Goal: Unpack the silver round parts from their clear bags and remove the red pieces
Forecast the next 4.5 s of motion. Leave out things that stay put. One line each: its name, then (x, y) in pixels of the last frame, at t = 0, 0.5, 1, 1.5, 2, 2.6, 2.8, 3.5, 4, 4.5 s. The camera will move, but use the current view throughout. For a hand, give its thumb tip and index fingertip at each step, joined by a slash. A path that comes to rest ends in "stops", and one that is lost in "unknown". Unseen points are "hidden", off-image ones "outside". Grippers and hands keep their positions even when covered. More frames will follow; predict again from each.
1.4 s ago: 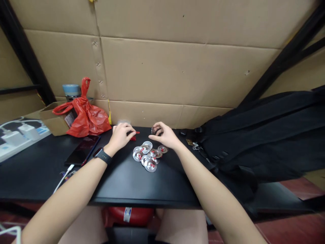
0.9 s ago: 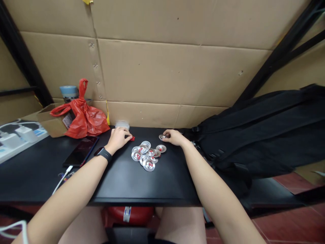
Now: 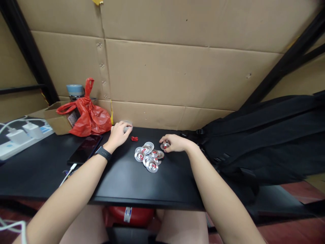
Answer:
silver round disc: (166, 144) (154, 131) (149, 133) (165, 137) (166, 138) (167, 136) (167, 136) (167, 136) hidden hidden
silver round disc: (146, 150) (146, 150) (146, 150) (146, 150) (146, 150) (146, 149) (147, 147) (148, 134) (155, 129) (166, 139)
small red piece: (166, 145) (152, 129) (145, 133) (134, 135) (136, 137) (136, 137) (136, 137) hidden hidden hidden
small red piece: hidden hidden hidden hidden hidden hidden hidden (145, 133) (139, 133) (135, 137)
left hand: (131, 128)/(132, 128) (143, 138)/(146, 137) (144, 136)/(144, 137) (131, 136)/(131, 136) (133, 135)/(134, 137) (134, 134)/(135, 135) (134, 134)/(136, 135) (145, 136)/(145, 137) (138, 135)/(137, 135) (132, 135)/(133, 135)
right hand: (166, 151)/(159, 143) (152, 135)/(157, 132) (147, 138)/(152, 131) (166, 139)/(166, 136) (165, 141)/(163, 138) (146, 150)/(144, 150) (147, 148)/(145, 149) (146, 134)/(148, 135) (153, 136)/(155, 128) (164, 142)/(165, 137)

